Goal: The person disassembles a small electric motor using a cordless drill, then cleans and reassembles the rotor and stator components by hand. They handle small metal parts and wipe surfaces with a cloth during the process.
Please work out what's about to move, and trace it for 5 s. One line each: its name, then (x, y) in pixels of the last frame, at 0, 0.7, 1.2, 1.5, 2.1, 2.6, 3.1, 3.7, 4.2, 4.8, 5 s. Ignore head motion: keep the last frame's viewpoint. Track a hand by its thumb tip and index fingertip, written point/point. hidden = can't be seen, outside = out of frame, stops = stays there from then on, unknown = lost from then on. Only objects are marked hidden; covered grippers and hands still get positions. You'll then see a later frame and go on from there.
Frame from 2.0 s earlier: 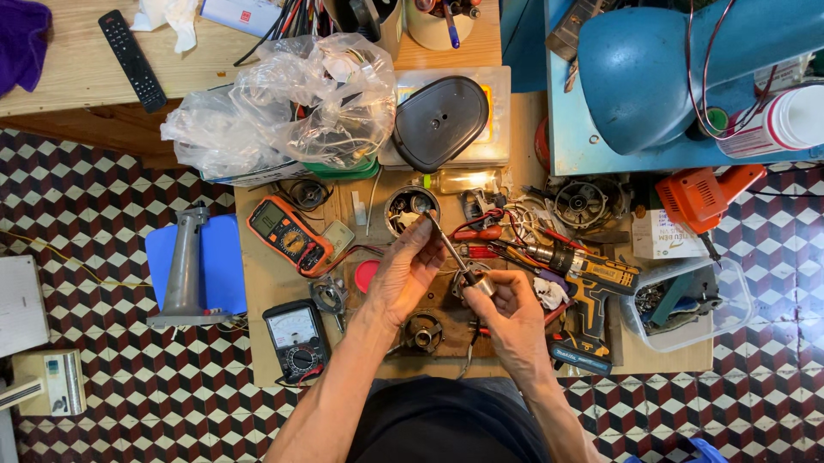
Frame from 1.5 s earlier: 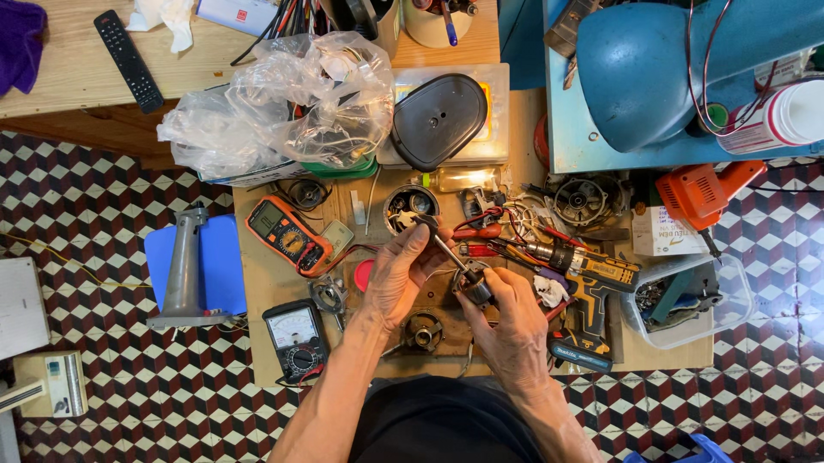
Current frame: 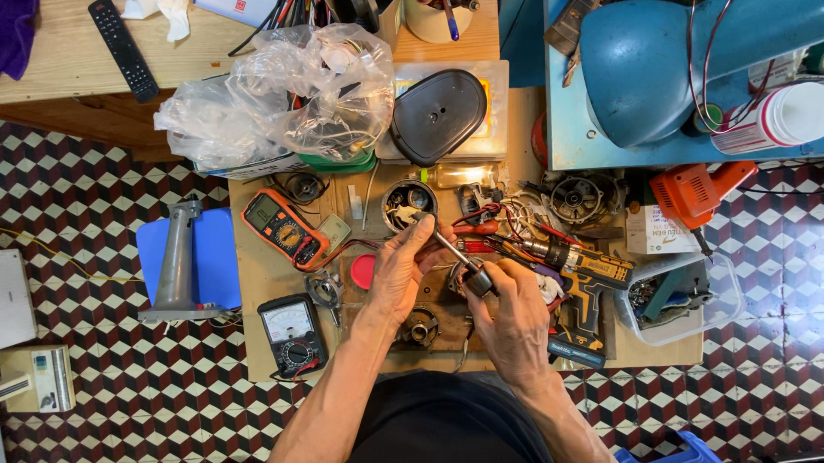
metal motor rotor with shaft: (476, 278) (482, 275) (484, 269) (475, 278) (477, 274) (479, 273) (479, 264) (479, 264) (473, 274) (471, 271) (475, 297)
small dark piece of sandpaper: (429, 223) (430, 219) (432, 215) (433, 217) (433, 215) (432, 217) (425, 214) (430, 203) (431, 209) (427, 214) (435, 223)
right hand: (467, 284)/(488, 268) (484, 274)/(487, 269) (472, 284)/(487, 265) (493, 262)/(471, 283) (490, 261)/(478, 265) (494, 253)/(474, 259) (472, 276)/(488, 256) (469, 267)/(472, 262) (484, 252)/(453, 280) (453, 290)/(472, 264) (486, 282)/(451, 303)

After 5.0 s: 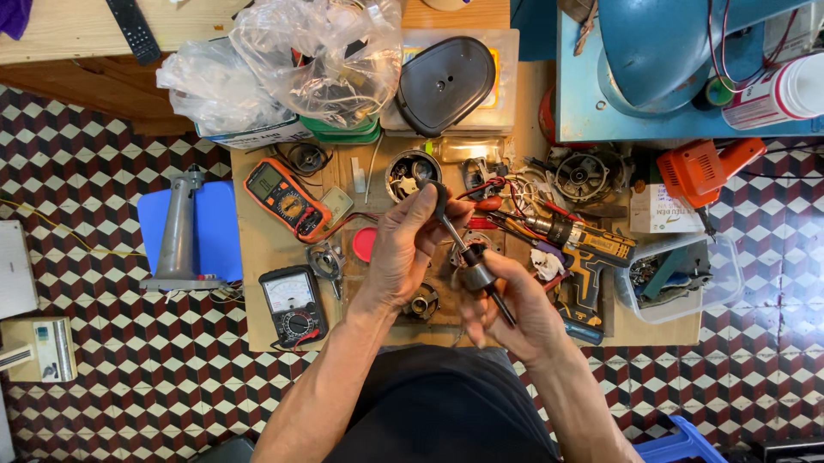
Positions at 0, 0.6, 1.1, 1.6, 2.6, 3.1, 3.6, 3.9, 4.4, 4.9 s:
metal motor rotor with shaft: (476, 273) (457, 294) (461, 277) (468, 259) (474, 263) (481, 265) (464, 267) (467, 263) (454, 276) (507, 314)
small dark piece of sandpaper: (438, 197) (410, 202) (423, 203) (421, 200) (441, 205) (439, 198) (430, 201) (427, 205) (409, 220) (399, 152)
left hand: (425, 194)/(447, 200) (402, 202)/(422, 207) (411, 201)/(428, 204) (414, 197)/(428, 198) (430, 203)/(451, 204) (431, 196)/(446, 202) (420, 202)/(436, 205) (419, 202)/(432, 201) (411, 224)/(426, 223) (404, 158)/(405, 160)
right hand: (488, 256)/(452, 279) (471, 273)/(445, 293) (469, 270)/(452, 278) (450, 271)/(476, 256) (499, 252)/(470, 263) (493, 258)/(483, 260) (479, 251)/(465, 257) (448, 280)/(477, 253) (459, 272)/(447, 290) (526, 307)/(492, 322)

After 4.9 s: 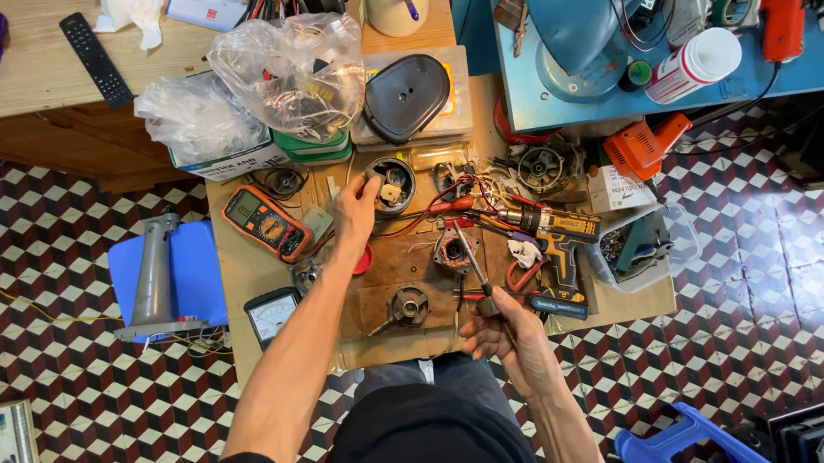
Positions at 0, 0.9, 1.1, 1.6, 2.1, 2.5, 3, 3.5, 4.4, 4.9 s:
metal motor rotor with shaft: (489, 301) (597, 281) (590, 263) (556, 224) (563, 230) (564, 238) (563, 221) (550, 219) (540, 232) (554, 220)
crumpled white cloth: (524, 252) (530, 237) (540, 222) (543, 202) (511, 184) (526, 191) (549, 200) (532, 216) (528, 224) (543, 228)
left hand: (377, 179)/(377, 182) (516, 242)/(510, 236) (516, 221)/(511, 221) (529, 206)/(529, 200) (501, 181)/(502, 164) (515, 189)/(515, 170) (548, 206)/(536, 182) (526, 219)/(518, 191) (518, 224)/(528, 219) (506, 223)/(531, 211)
right hand: (505, 290)/(477, 312) (615, 272)/(591, 292) (604, 259)/(582, 283) (545, 237)/(555, 233) (577, 206)/(554, 232) (577, 216)/(553, 249) (545, 242)/(567, 213) (577, 203)/(533, 229) (543, 247)/(527, 240) (563, 224)/(534, 239)

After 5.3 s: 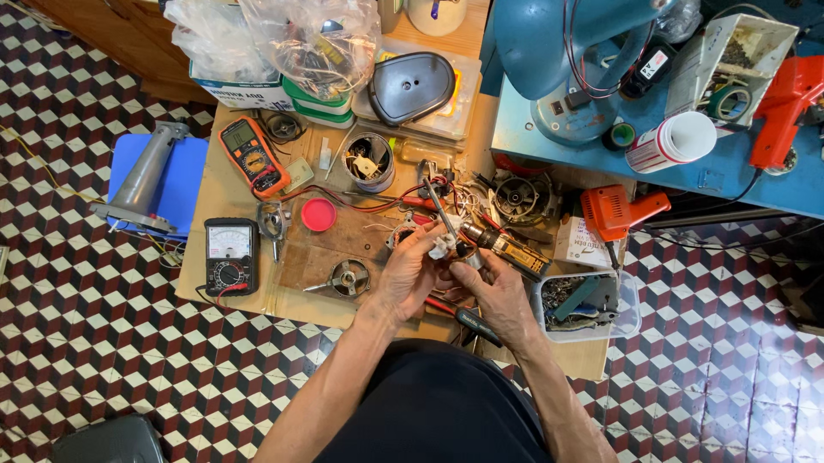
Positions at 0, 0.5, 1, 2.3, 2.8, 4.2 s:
metal motor rotor with shaft: (469, 256) (474, 258) (487, 264) (412, 241) (360, 224) (351, 250)
crumpled white cloth: (444, 240) (460, 239) (445, 258) hidden (461, 255) (461, 255)
left hand: (438, 227)/(451, 223) (452, 254)/(463, 239) (443, 260)/(445, 262) (416, 253)/(419, 239) (368, 227)/(374, 231) (340, 236)/(356, 248)
right hand: (461, 265)/(451, 258) (459, 271)/(467, 251) (474, 276)/(475, 255) (399, 258)/(425, 227) (485, 244)/(505, 231) (359, 267)/(375, 249)

